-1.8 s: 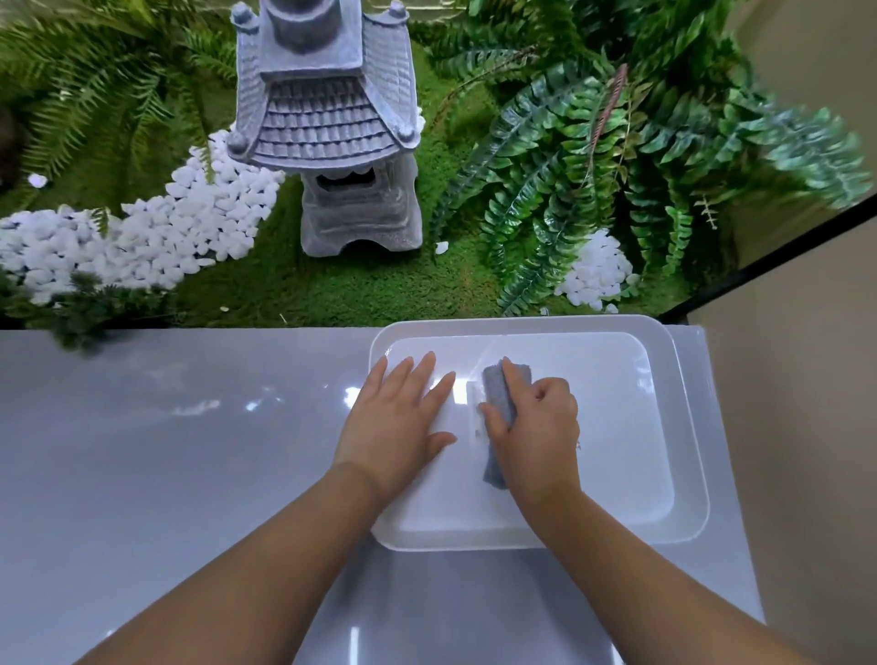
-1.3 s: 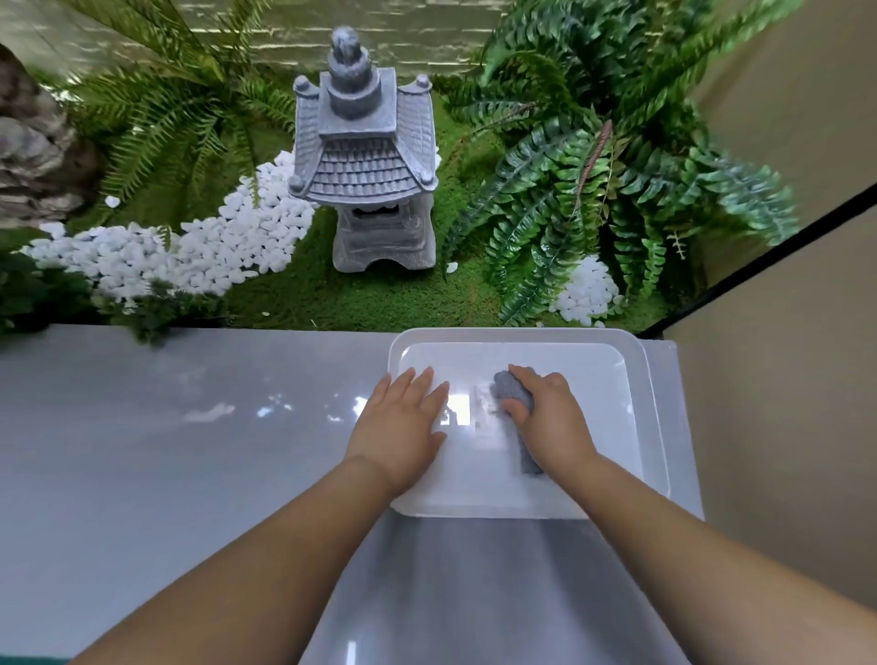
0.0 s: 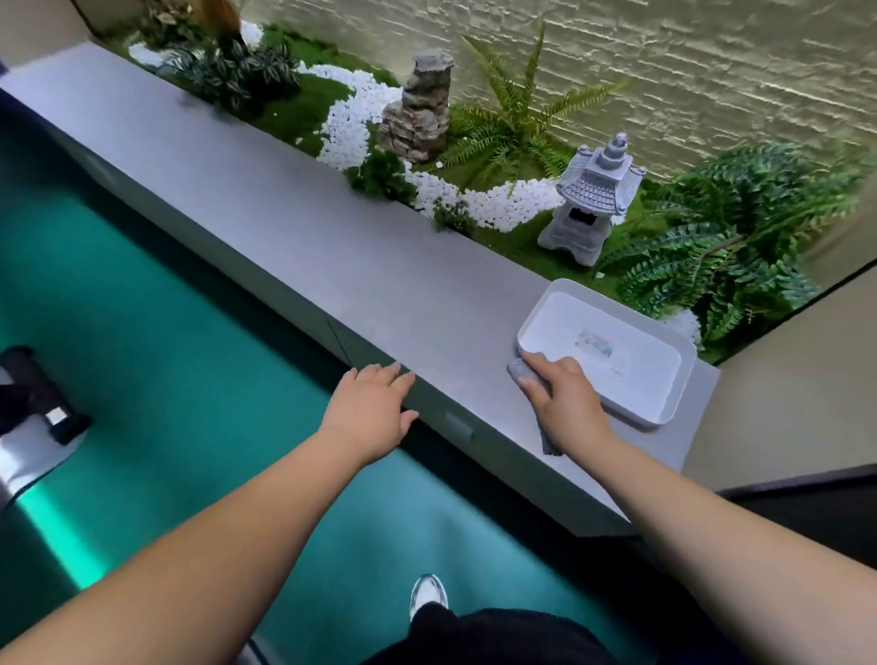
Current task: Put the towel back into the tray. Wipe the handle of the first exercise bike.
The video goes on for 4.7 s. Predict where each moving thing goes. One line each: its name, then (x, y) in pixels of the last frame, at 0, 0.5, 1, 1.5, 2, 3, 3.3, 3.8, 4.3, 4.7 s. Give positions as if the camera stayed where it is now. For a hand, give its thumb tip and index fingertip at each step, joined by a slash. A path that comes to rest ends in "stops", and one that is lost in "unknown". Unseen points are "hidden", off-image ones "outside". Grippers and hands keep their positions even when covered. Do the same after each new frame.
gray rolled towel: (536, 400) (503, 513) outside outside outside hidden hidden hidden hidden hidden
left hand: (417, 407)/(412, 365) (369, 584)/(353, 523) outside outside outside unknown
right hand: (523, 373)/(521, 351) (483, 487)/(474, 451) outside/(458, 641) outside outside unknown

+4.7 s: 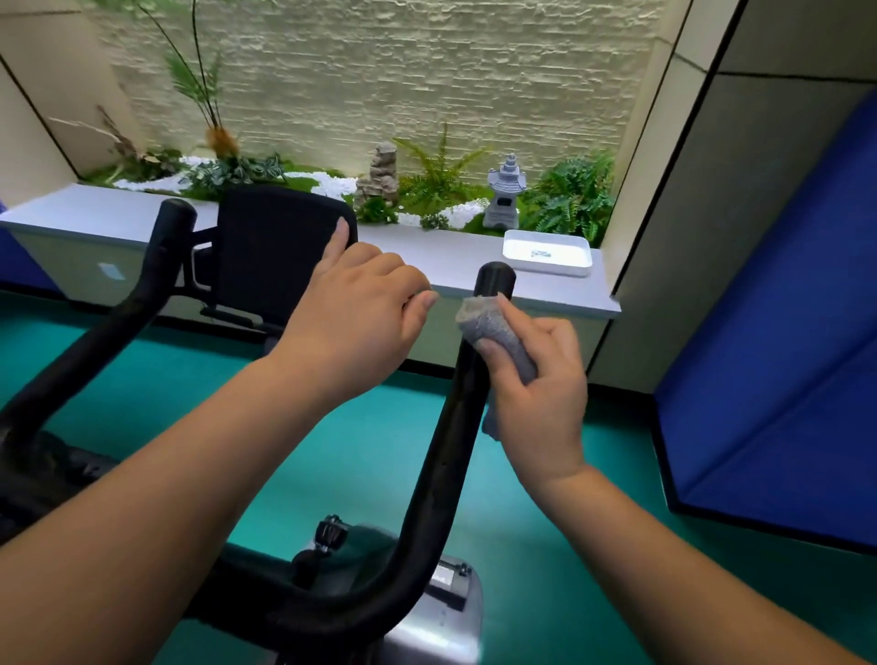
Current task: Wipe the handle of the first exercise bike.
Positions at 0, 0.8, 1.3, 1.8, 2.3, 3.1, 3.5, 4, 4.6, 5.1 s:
gray rolled towel: (500, 350) (503, 365) (520, 317) (463, 295) (458, 298) (473, 359) (476, 371) (490, 400) (480, 464) (480, 458)
left hand: (429, 287)/(417, 293) (427, 291)/(413, 301) (417, 305)/(406, 277) (405, 299)/(400, 279) (404, 302)/(402, 282) (407, 333)/(425, 280) (395, 361)/(422, 332) (403, 352)/(421, 332) stops
right hand: (484, 338)/(504, 293) (506, 326)/(493, 353) (497, 304)/(517, 269) (433, 295)/(454, 275) (430, 293)/(461, 281) (446, 362)/(454, 325) (451, 371)/(456, 334) (477, 387)/(497, 349) (490, 404)/(459, 423) (491, 399)/(455, 417)

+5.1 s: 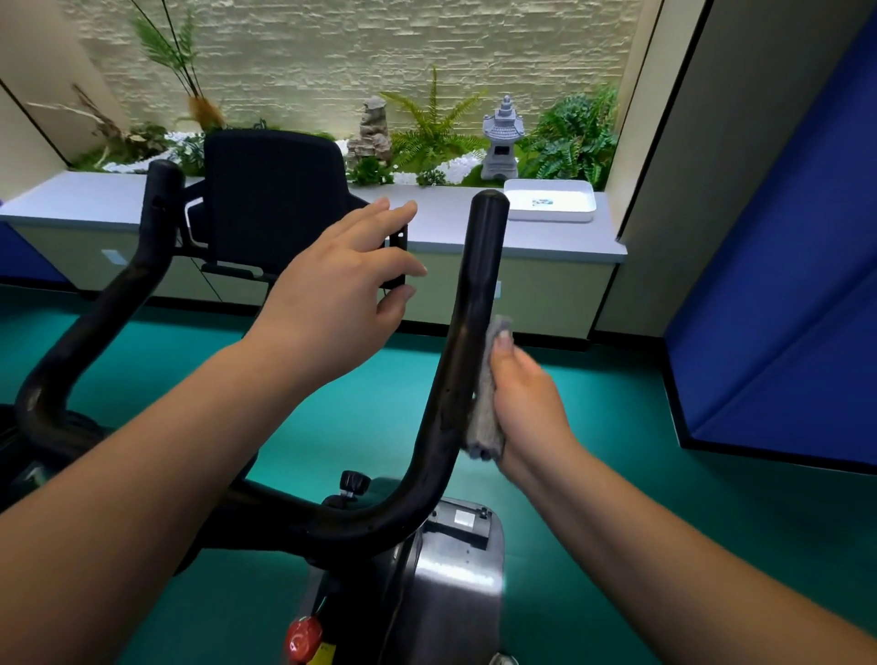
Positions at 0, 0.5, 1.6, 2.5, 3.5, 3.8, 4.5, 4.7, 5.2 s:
gray rolled towel: (488, 388) (502, 333) (423, 369) (429, 377) (425, 454) (379, 529) (409, 573) (451, 512) (434, 538)
left hand: (405, 284)/(418, 268) (394, 292)/(416, 267) (364, 316)/(403, 247) (278, 378)/(309, 342) (216, 433)/(237, 417) stops
right hand: (495, 331)/(461, 352) (465, 324)/(482, 296) (400, 378)/(422, 364) (403, 381)/(412, 351) (396, 456)/(405, 411) (343, 525)/(365, 469) (429, 518)/(412, 555) (482, 456)/(441, 483) (445, 474)/(430, 523)

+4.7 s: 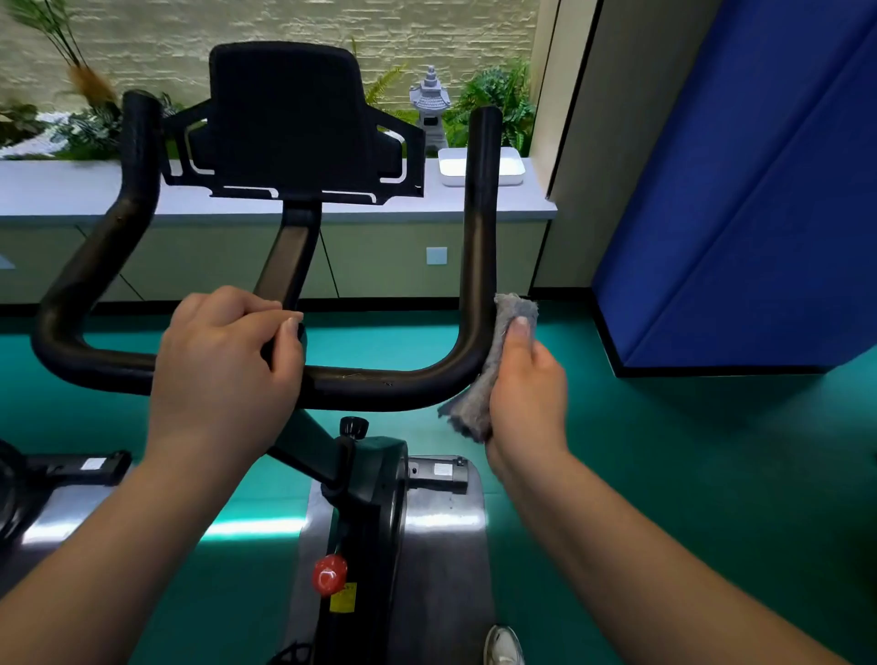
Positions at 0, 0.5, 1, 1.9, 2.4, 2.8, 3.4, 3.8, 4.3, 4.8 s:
gray rolled towel: (493, 367) (489, 381) (441, 336) (433, 348) (402, 350) (371, 351) (350, 379) (367, 407) (373, 347) (360, 348)
left hand: (283, 319)/(287, 316) (282, 318)/(286, 317) (280, 322)/(287, 324) (270, 328)/(284, 321) (259, 327)/(277, 314) (252, 326)/(271, 311) (244, 327)/(265, 313) (243, 330)/(264, 315) (245, 336)/(269, 316) (244, 334)/(271, 315)
right hand: (514, 316)/(481, 348) (492, 326)/(482, 373) (427, 338)/(453, 342) (443, 331)/(466, 326) (383, 371)/(417, 370) (351, 378)/(356, 361) (330, 404)/(319, 374) (351, 416)/(344, 404) (344, 360)/(363, 359) (322, 354)/(336, 354)

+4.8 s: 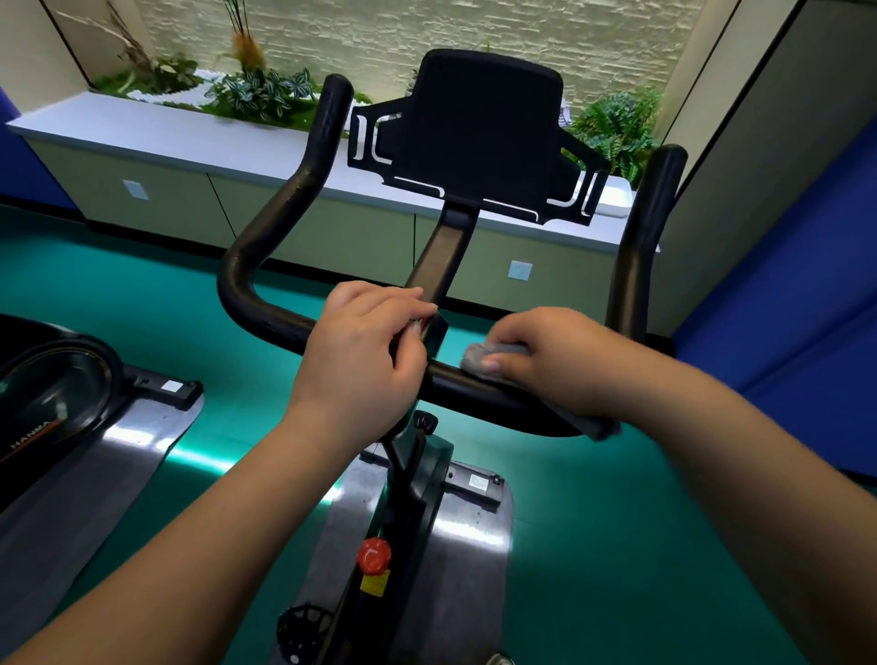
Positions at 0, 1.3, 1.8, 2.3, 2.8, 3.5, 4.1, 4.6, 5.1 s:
gray rolled towel: (507, 362) (472, 484) (523, 499) (563, 497) (611, 465) (659, 342) (671, 396) (734, 366) outside
left hand: (408, 323)/(428, 309) (408, 322)/(428, 309) (408, 325)/(430, 310) (442, 335)/(451, 329) (460, 342)/(458, 341) (466, 333)/(461, 336) (467, 338)/(458, 339) (593, 343)/(590, 323) (759, 359)/(759, 333)
right hand: (470, 358)/(482, 361) (460, 429)/(478, 433) (508, 448)/(530, 447) (549, 449)/(568, 445) (588, 423)/(613, 407) (651, 316)/(664, 297) (632, 381)/(632, 341) (711, 336)/(711, 309) (876, 332)/(864, 314)

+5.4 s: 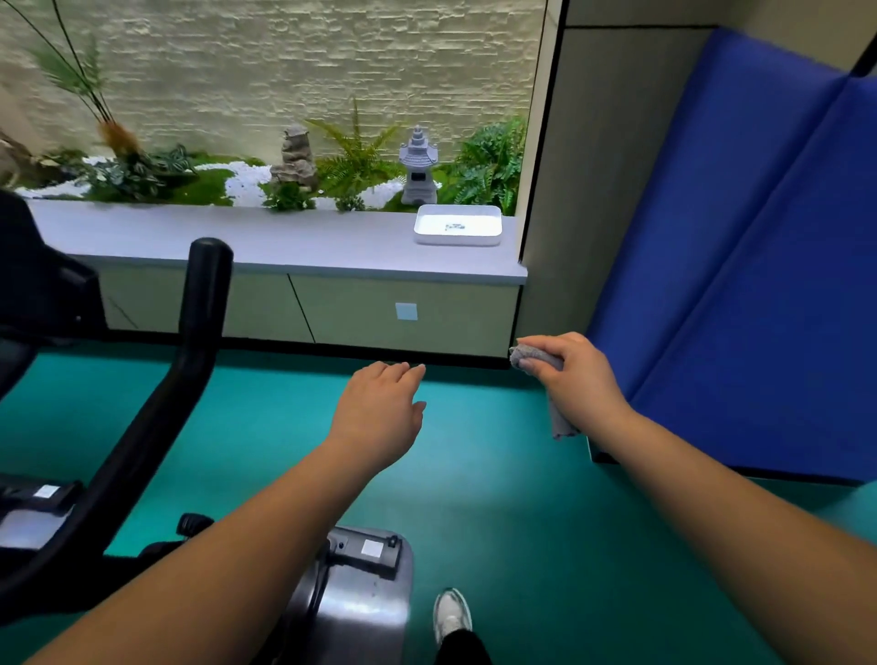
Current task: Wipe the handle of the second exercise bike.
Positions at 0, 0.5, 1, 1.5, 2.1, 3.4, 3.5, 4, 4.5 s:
gray rolled towel: (547, 381) (508, 289) (459, 218) (367, 211) (231, 213) outside outside outside outside
left hand: (424, 396)/(421, 356) (418, 332)/(413, 306) (389, 278)/(376, 263) (326, 276)/(308, 266) (208, 273)/(187, 269) outside outside outside outside
right hand: (522, 357)/(517, 340) (489, 280)/(485, 273) (444, 214)/(439, 210) (354, 211)/(353, 214) (222, 216)/(220, 219) outside outside outside outside

